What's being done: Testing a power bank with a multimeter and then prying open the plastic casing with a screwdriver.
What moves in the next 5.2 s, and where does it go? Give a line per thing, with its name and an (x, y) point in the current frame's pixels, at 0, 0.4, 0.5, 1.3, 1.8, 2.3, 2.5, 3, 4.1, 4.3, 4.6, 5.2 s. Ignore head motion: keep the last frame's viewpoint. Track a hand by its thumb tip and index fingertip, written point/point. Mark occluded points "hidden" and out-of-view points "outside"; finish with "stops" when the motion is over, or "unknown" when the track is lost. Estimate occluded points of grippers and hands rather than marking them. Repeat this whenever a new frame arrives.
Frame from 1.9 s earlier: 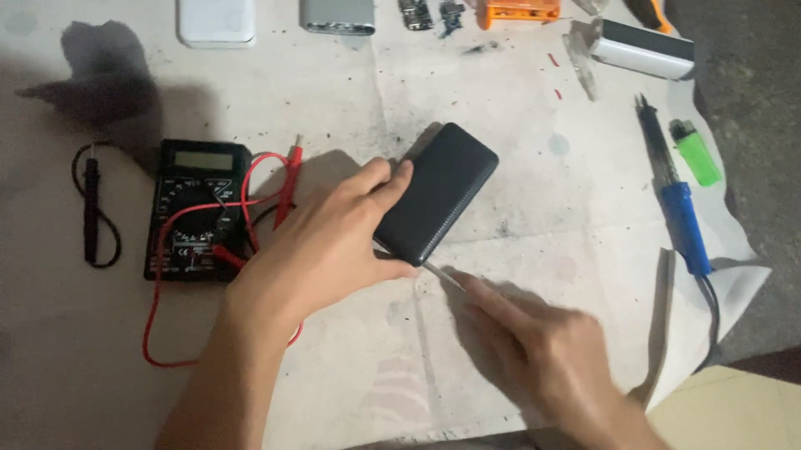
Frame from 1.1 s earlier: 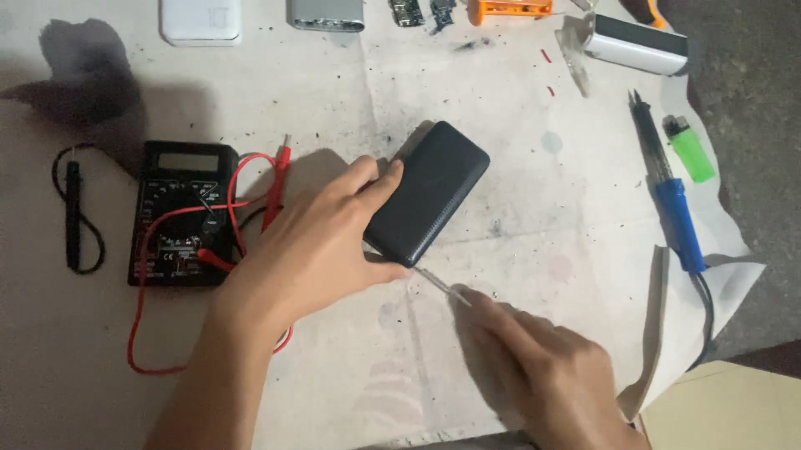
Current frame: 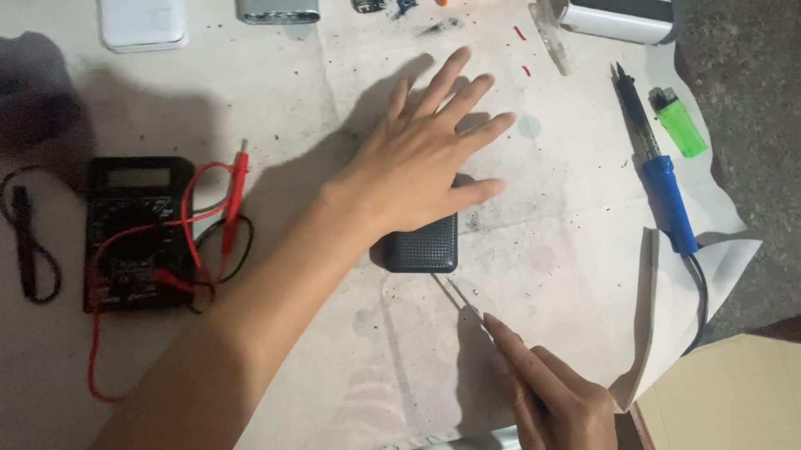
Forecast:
black power bank: (423, 235) (424, 241) (424, 245) (435, 235) (416, 201) (415, 197) (417, 199) (416, 202) stops
blue-handled screwdriver: (476, 312) (470, 315) (465, 316) (478, 288) (491, 231) (499, 232) (503, 228) (559, 249) (485, 222) (542, 237) (539, 252) (531, 285)
left hand: (501, 183)/(511, 111) (493, 182)/(495, 119) (492, 180)/(492, 118) (477, 150)/(456, 113) (406, 144)/(377, 107) (397, 142)/(376, 118) (399, 141)/(376, 119) (404, 146)/(371, 141) (381, 137)/(361, 133) (390, 140)/(368, 135) (388, 136)/(367, 137) (394, 143)/(364, 144)
right hand: (504, 365)/(491, 315) (492, 366)/(474, 329) (492, 365)/(476, 328) (509, 356)/(495, 298) (551, 278)/(521, 225) (546, 269)/(520, 234) (548, 262)/(520, 223) (569, 254)/(496, 221) (522, 264)/(494, 225) (516, 254)/(504, 211) (584, 259)/(486, 225) (507, 304)/(491, 257)

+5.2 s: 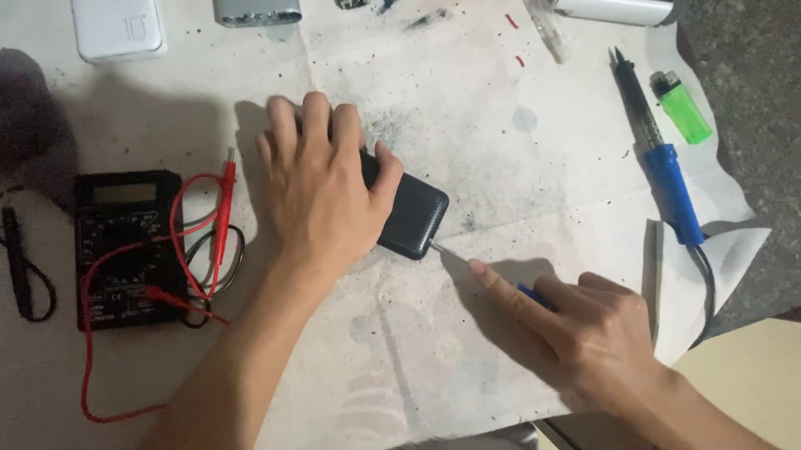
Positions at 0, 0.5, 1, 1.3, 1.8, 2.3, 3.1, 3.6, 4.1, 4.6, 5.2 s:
black power bank: (398, 207) (398, 207) (394, 212) (397, 210) (390, 216) (391, 211) (387, 214) (383, 223) (362, 229) (366, 228) (371, 227)
blue-handled screwdriver: (523, 290) (522, 295) (520, 299) (449, 256) (450, 256) (451, 257) (517, 289) (428, 255) (409, 279) (408, 305) (437, 283)
left hand: (378, 150)/(347, 152) (383, 156)/(350, 144) (378, 148)/(354, 144) (384, 149)/(362, 144) (383, 150)/(365, 153) (366, 144)/(358, 154) (369, 137)/(355, 152) (369, 137)/(358, 156) (368, 136)/(357, 164) (361, 130)/(347, 160) (380, 143)/(355, 171)
right hand: (499, 309)/(482, 262) (531, 231)/(537, 281) (558, 310)/(468, 269) (523, 279)/(450, 225) (492, 215)/(526, 239) (496, 317)/(481, 278) (481, 318)/(461, 258) (496, 245)/(433, 228) (421, 300)/(483, 299) (426, 327)/(478, 339) (457, 301)/(498, 332)

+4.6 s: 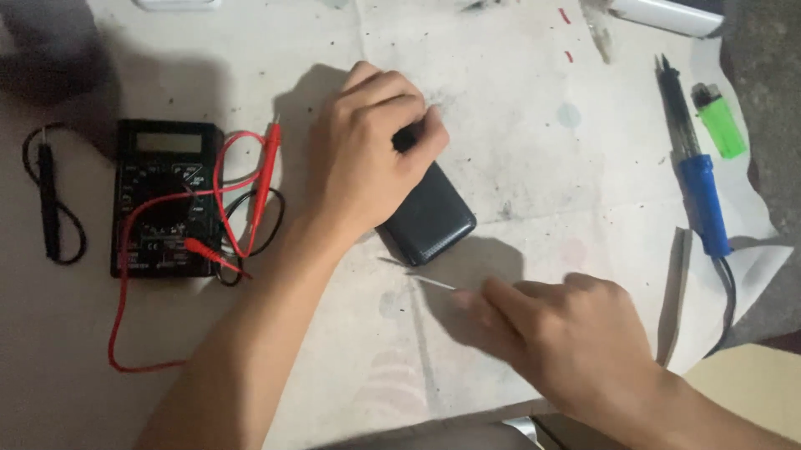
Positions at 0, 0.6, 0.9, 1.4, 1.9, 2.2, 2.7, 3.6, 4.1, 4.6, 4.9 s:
black power bank: (418, 202) (424, 202) (415, 198) (396, 199) (425, 195) (432, 196) stops
blue-handled screwdriver: (444, 286) (474, 267) (497, 224) (493, 291) (511, 267) (513, 275) (494, 262) (503, 267) (473, 255) (456, 261) (442, 256)
left hand: (427, 103)/(408, 132) (445, 117)/(414, 144) (426, 123)/(392, 145) (389, 268)/(414, 157) (431, 245)/(422, 161) (439, 247)/(416, 160) (431, 242)/(407, 164) (399, 267)/(402, 139) (412, 251)/(382, 188) (408, 252)/(384, 193) (413, 253)/(389, 187)
right hand: (463, 309)/(513, 325) (494, 286)/(530, 321) (512, 249)/(536, 285) (514, 322)/(503, 312) (530, 321)/(519, 283) (540, 320)/(518, 278) (496, 289)/(519, 292) (515, 293)/(517, 286) (475, 284)/(493, 288) (454, 290)/(480, 293) (435, 288)/(464, 301)

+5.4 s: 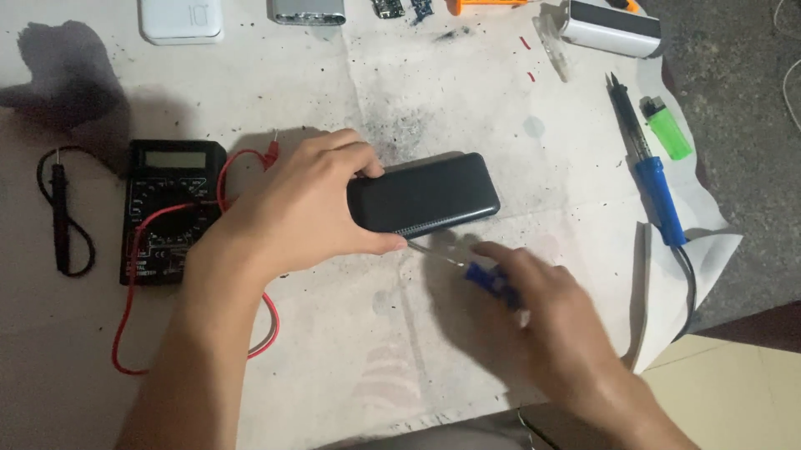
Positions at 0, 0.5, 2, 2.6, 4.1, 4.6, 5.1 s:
blue-handled screwdriver: (478, 274) (519, 223) (589, 187) (585, 192) (531, 174) (541, 177) (519, 175)
right hand: (486, 310)/(468, 244) (502, 273)/(516, 260) (603, 184)/(617, 183) (590, 194)/(609, 201) (538, 187)/(570, 184) (553, 162)/(586, 175) (524, 195)/(547, 188)

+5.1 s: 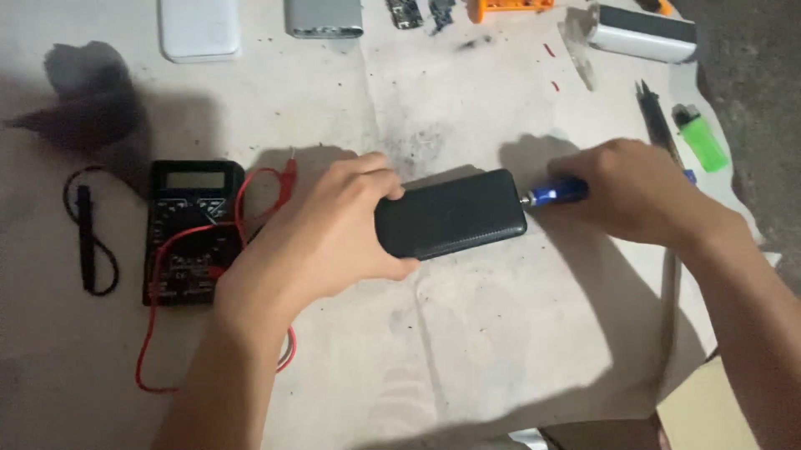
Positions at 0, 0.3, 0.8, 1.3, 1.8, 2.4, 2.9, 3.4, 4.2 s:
black power bank: (448, 215) (455, 232) (454, 221) (448, 223) (447, 225) (450, 224) (452, 222) stops
blue-handled screwdriver: (546, 195) (559, 210) (565, 201) (580, 235) (627, 206) (587, 189) (579, 180) (595, 185) (580, 175)
right hand: (551, 216)/(575, 209) (560, 212)/(580, 215) (601, 143)/(587, 179) (664, 112)/(639, 180) (777, 127)/(710, 173) (713, 105)/(662, 151) (718, 91)/(666, 137) (739, 96)/(705, 93) (723, 32)/(667, 121)

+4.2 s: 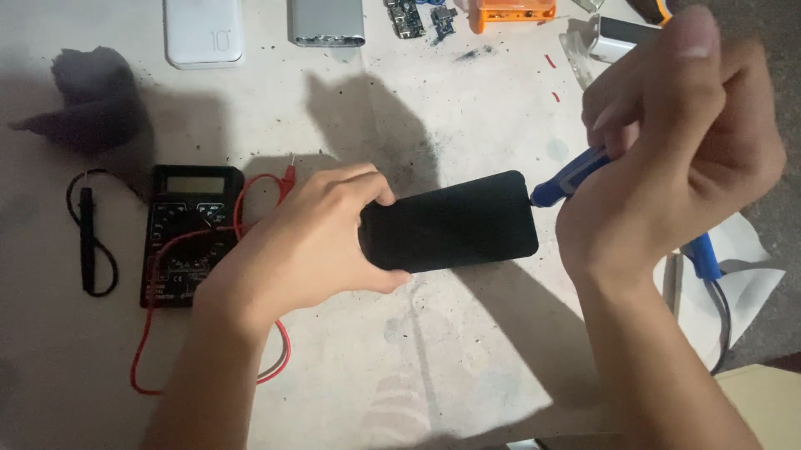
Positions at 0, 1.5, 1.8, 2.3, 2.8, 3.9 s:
blue-handled screwdriver: (561, 183) (580, 162) (580, 165) (560, 186) (544, 203) (567, 195)
black power bank cover: hidden (449, 222) (453, 222) (451, 220) (424, 155) (394, 135)
left hand: (397, 280)/(388, 214) (428, 287)/(415, 195) (437, 277)/(423, 190) (434, 274)/(424, 201) (423, 222)/(396, 148) (415, 176)/(396, 128)
right hand: (698, 41)/(648, 129) (554, 86)/(545, 170) (556, 89)/(555, 176) (576, 90)/(548, 167) (606, 74)/(581, 155) (654, 90)/(631, 168)

